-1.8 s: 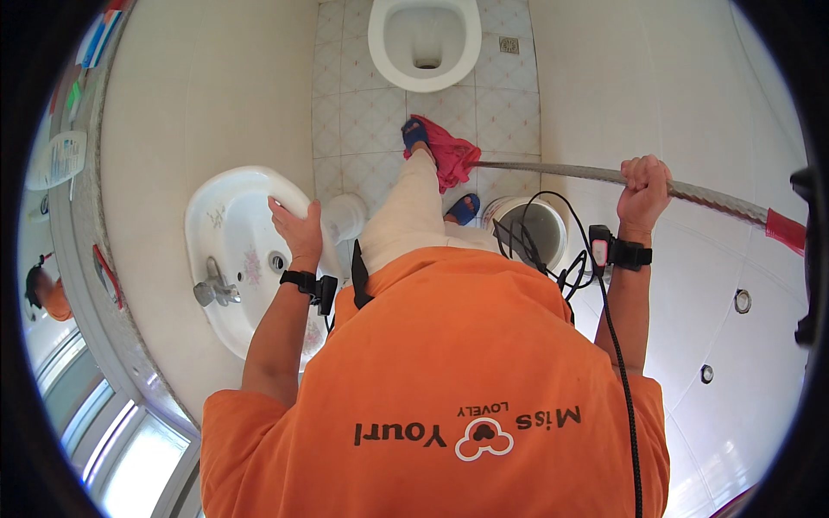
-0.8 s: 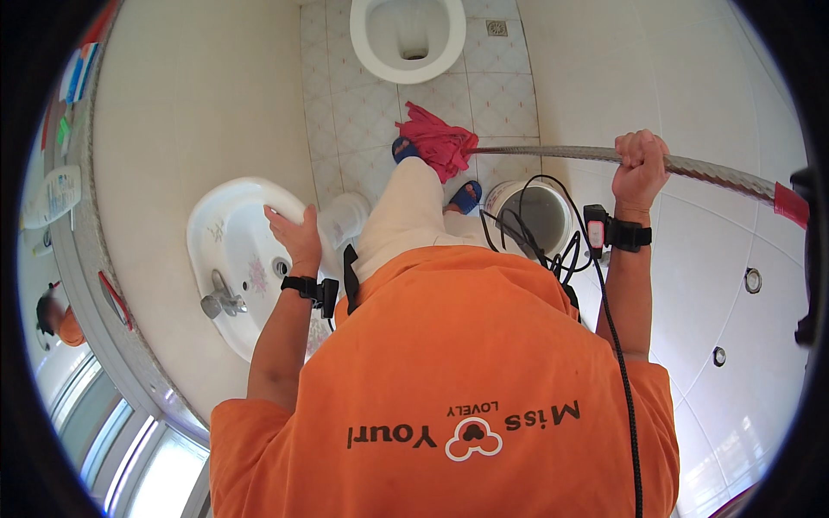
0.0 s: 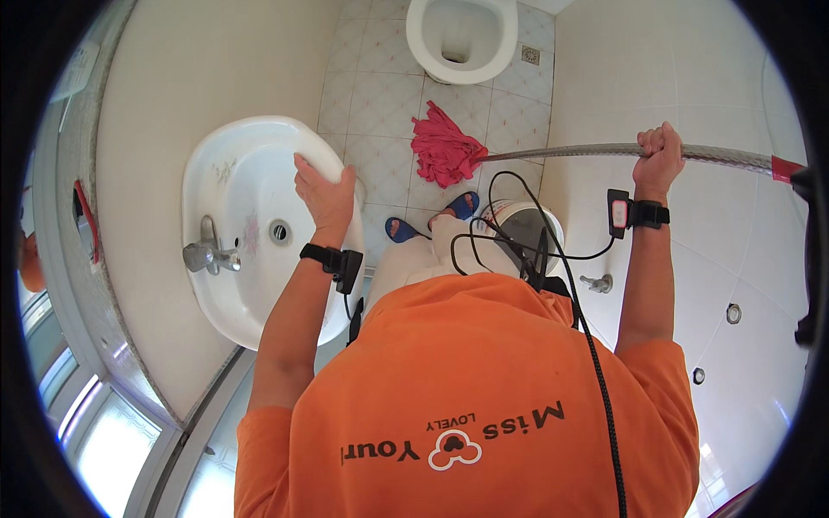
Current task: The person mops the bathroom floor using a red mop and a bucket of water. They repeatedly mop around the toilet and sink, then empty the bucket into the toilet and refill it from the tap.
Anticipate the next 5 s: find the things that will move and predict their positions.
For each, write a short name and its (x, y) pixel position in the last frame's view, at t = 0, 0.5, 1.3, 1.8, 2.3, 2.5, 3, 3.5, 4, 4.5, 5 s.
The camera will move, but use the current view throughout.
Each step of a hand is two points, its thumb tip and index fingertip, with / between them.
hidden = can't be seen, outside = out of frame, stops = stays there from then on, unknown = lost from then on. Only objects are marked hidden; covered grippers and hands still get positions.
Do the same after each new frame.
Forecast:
red mop with metal handle: (583, 149) (580, 184) (582, 158) (583, 172) (387, 154) (447, 182) (457, 215) (576, 128) (628, 178) (606, 197) (554, 155)
left hand: (350, 170)/(297, 155) (356, 165)/(300, 152) (359, 167)/(303, 151) (354, 165)/(298, 151) (203, 262)/(209, 179) unknown
right hand: (666, 125)/(665, 151) (673, 173)/(668, 198) (644, 129)/(646, 153) (623, 135)/(621, 163) (388, 172)/(404, 163) (361, 218)/(371, 204) (412, 220)/(415, 211) (517, 118)/(519, 115) (547, 151)/(552, 154) (518, 177)/(527, 181) (488, 142)/(492, 145)

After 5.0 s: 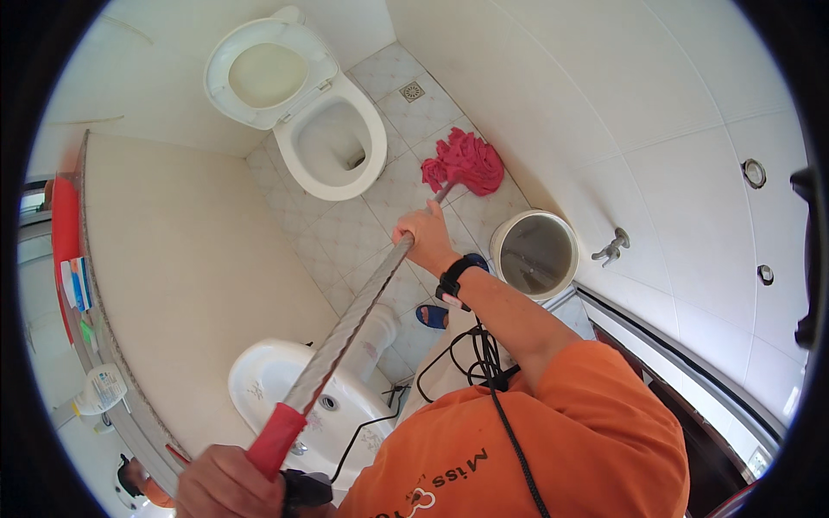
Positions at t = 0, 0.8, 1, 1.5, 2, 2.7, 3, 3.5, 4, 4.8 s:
red mop with metal handle: (394, 258) (375, 111) (368, 124) (387, 214) (390, 181) (354, 186) (366, 267) (334, 337) (305, 368) (227, 492)
left hand: outside (309, 286)/(314, 291) (287, 288)/(283, 239) (329, 481)/(335, 480) (377, 359)/(378, 363) (257, 354)/(264, 353) (178, 394)/(188, 393) outside/(222, 517) outside outside/(191, 514)
right hand: (398, 241)/(402, 242) (379, 127)/(386, 123) (378, 141)/(381, 135) (388, 259)/(387, 254) (394, 169)/(394, 170) (372, 184)/(374, 181) (398, 262)/(401, 257) (366, 299)/(370, 295) (349, 335)/(336, 318) unknown

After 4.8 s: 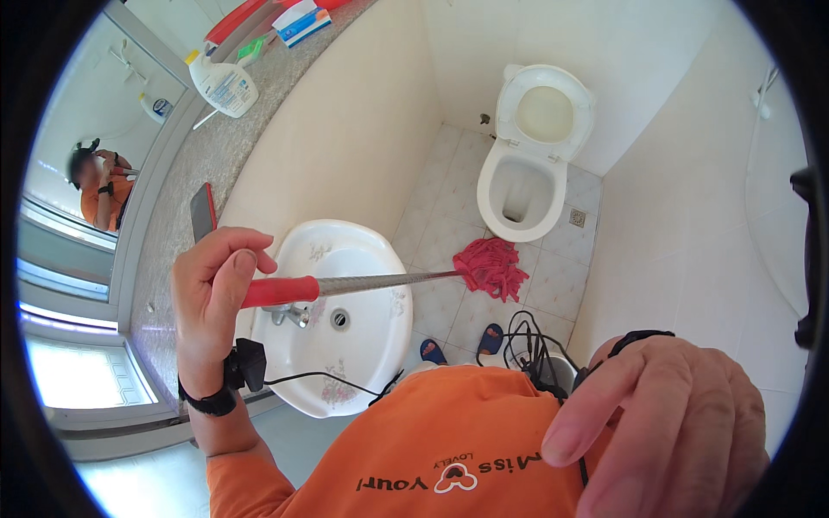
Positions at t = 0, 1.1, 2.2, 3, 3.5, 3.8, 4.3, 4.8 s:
red mop with metal handle: (382, 281) (285, 271) (267, 251) (410, 236) (389, 200) (401, 186) (426, 163) (401, 183)
left hand: (245, 253)/(261, 246) (267, 277)/(263, 307) (203, 264)/(254, 292) (239, 147)/(256, 186) (258, 214)/(280, 240) (323, 218)/(338, 238) (393, 189)/(398, 212) (218, 235)/(247, 252)
right hand: (709, 515)/outside (585, 327)/(589, 331) (556, 337)/(557, 339) (408, 255)/(414, 248) (391, 220)/(391, 216) (404, 206)/(404, 201) (432, 183)/(429, 180) (382, 251)/(386, 247)

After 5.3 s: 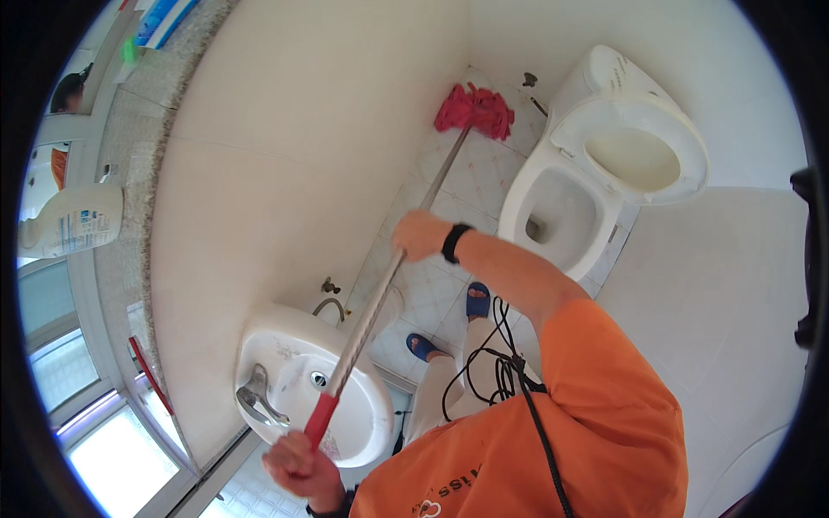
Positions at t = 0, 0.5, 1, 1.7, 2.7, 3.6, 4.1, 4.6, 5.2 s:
red mop with metal handle: (408, 240) (416, 255) (379, 445) (404, 287) (452, 265) (476, 270) (458, 252) (403, 321) (385, 509)
left hand: (270, 460)/(293, 469) (238, 442)/(265, 454) outside (290, 483)/(282, 471) (375, 464)/(374, 461) (375, 479)/(377, 477) (356, 492)/(359, 489) outside outside
right hand: (409, 254)/(407, 246) (416, 234)/(419, 225) (394, 353)/(409, 345) (395, 312)/(408, 315) (424, 278)/(440, 281) (446, 273)/(458, 277) (438, 265)/(450, 266) (419, 344)/(425, 340) (420, 437)/(420, 430)

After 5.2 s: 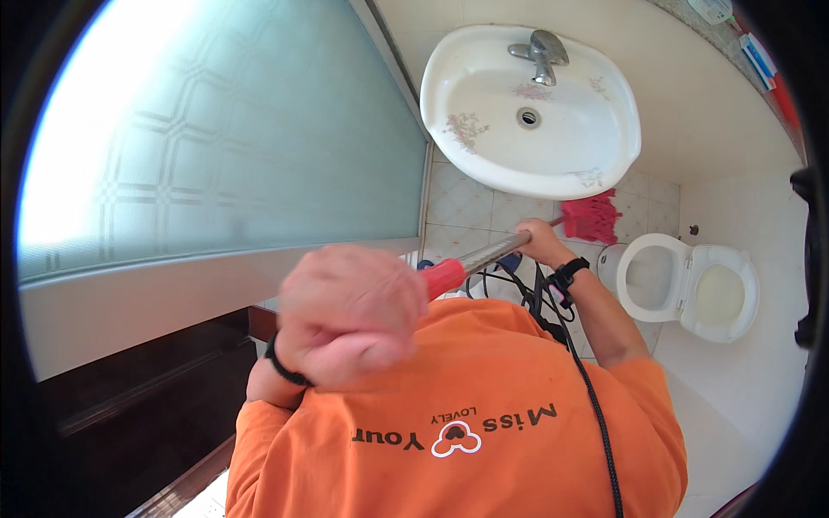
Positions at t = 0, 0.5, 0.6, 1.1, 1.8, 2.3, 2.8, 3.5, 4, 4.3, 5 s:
red mop with metal handle: (505, 246) (361, 272) (359, 282) (388, 293) (393, 232) (389, 208) (391, 199) (394, 205) (475, 227) (572, 249) (603, 310)
left hand: (393, 345)/(395, 345) (119, 417)/(178, 421) (138, 433)/(189, 440) (290, 513)/(309, 495) (306, 451)/(315, 432) (248, 415)/(263, 410) (248, 408)/(248, 402) (279, 426)/(257, 416) unknown
right hand: (510, 246)/(519, 242) (381, 280)/(387, 271) (378, 286)/(383, 279) (404, 290)/(405, 281) (391, 218)/(401, 214) (421, 262)/(408, 242) (559, 351)/(487, 307) (396, 197)/(403, 192) (452, 237)/(456, 233) (537, 251)/(540, 252) (580, 305)/(585, 310)

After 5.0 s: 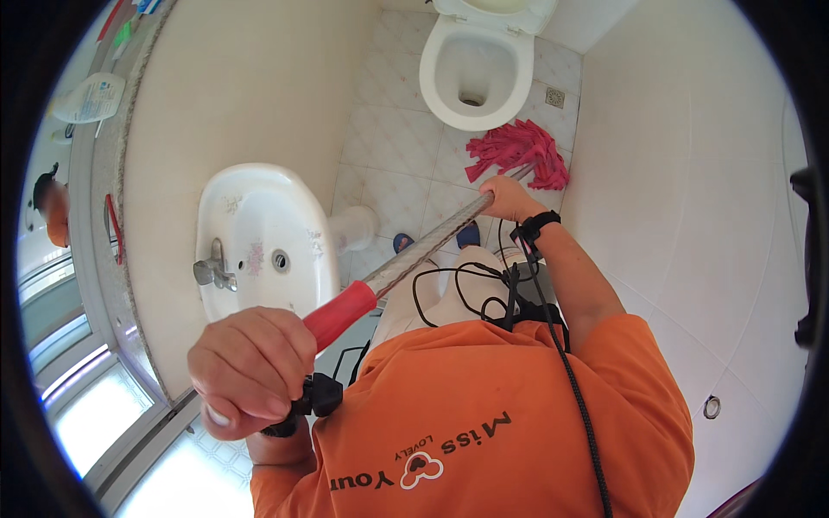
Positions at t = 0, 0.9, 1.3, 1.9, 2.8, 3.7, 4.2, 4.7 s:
red mop with metal handle: (460, 219) (225, 173) (187, 178) (217, 157) (208, 154) (194, 170) stops
smartphone in red case: (114, 228) (114, 228) (114, 228) (114, 228) (114, 228) (114, 228) (116, 225) (118, 252)
left hand: (204, 410)/(265, 411) (37, 300)/(67, 309) (38, 251)/(50, 242) (86, 191)/(86, 193) (111, 183)/(107, 187) (112, 248)/(94, 257) (130, 225)/(105, 248) (132, 259)/(109, 274)
right hand: (477, 211)/(486, 200) (395, 175)/(401, 172) (582, 240)/(580, 245) (583, 249)/(578, 249) (566, 238)/(561, 239) (563, 236)/(558, 238) (561, 225)/(556, 227) (564, 232)/(559, 235)

